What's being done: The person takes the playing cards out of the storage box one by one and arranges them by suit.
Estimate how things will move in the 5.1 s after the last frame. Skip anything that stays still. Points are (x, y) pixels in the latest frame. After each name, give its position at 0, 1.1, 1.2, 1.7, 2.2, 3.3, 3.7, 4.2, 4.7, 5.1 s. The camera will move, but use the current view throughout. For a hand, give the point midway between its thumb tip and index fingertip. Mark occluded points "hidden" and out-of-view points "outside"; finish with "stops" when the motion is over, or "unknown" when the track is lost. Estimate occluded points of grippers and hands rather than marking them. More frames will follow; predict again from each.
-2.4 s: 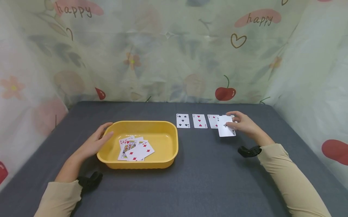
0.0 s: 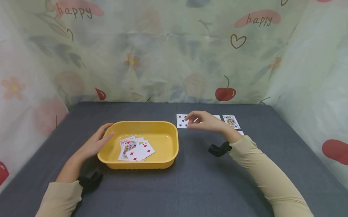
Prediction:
four of diamonds card: (140, 151) (140, 151) (140, 151) (140, 152) (141, 153) (152, 132) (167, 130) (184, 129) (207, 129) (219, 133)
right hand: (186, 124) (135, 140) (135, 142) (136, 149) (138, 147) (151, 121) (166, 120) (184, 120) (207, 122) (219, 127)

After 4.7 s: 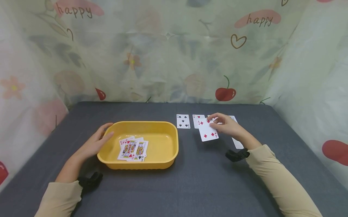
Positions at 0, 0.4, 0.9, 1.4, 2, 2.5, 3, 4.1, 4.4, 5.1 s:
four of diamonds card: (208, 130) (220, 133) (223, 138) stops
right hand: (207, 122) (219, 127) (222, 132) (222, 133) (209, 128) (174, 126) (146, 129) (134, 142) (134, 144) (136, 146)

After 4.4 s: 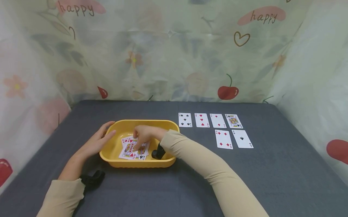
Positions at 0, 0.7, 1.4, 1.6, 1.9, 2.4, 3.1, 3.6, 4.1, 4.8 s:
king of hearts card: (130, 149) (132, 151) (138, 143) (142, 139) (150, 133) (169, 127) (196, 126) (208, 131) (207, 135) (206, 136)
right hand: (136, 142) (138, 145) (140, 131) (144, 127) (152, 121) (171, 115) (199, 115) (209, 119) (210, 125) (208, 126)

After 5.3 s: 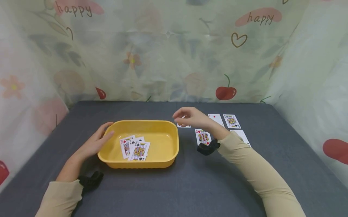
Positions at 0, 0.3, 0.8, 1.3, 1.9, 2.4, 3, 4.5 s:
king of spades card: (139, 151) (139, 151) (139, 151) (139, 151) (139, 152) (137, 150) (140, 141) (181, 122)
right hand: (175, 119) (155, 121) (139, 132) (141, 141) (143, 145) (140, 142) (144, 131) (184, 112)

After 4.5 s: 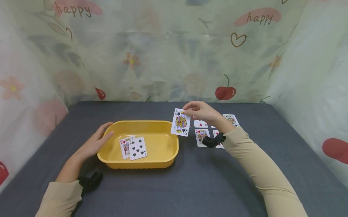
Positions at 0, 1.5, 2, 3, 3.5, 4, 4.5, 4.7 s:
king of spades card: (181, 122) (185, 136) (186, 138) (186, 134) stops
right hand: (184, 112) (186, 127) (186, 128) (169, 118) (145, 124) (135, 136) (136, 141) (137, 144)

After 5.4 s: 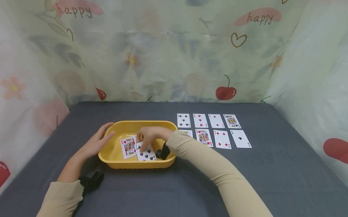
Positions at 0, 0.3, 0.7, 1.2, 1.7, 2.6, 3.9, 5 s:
seven of spades card: (145, 151) (144, 147) (146, 138) (158, 133) (172, 129) (191, 138) (188, 162) (188, 163)
right hand: (142, 146) (140, 136) (143, 127) (156, 121) (170, 117) (190, 125) (185, 147) (149, 125)

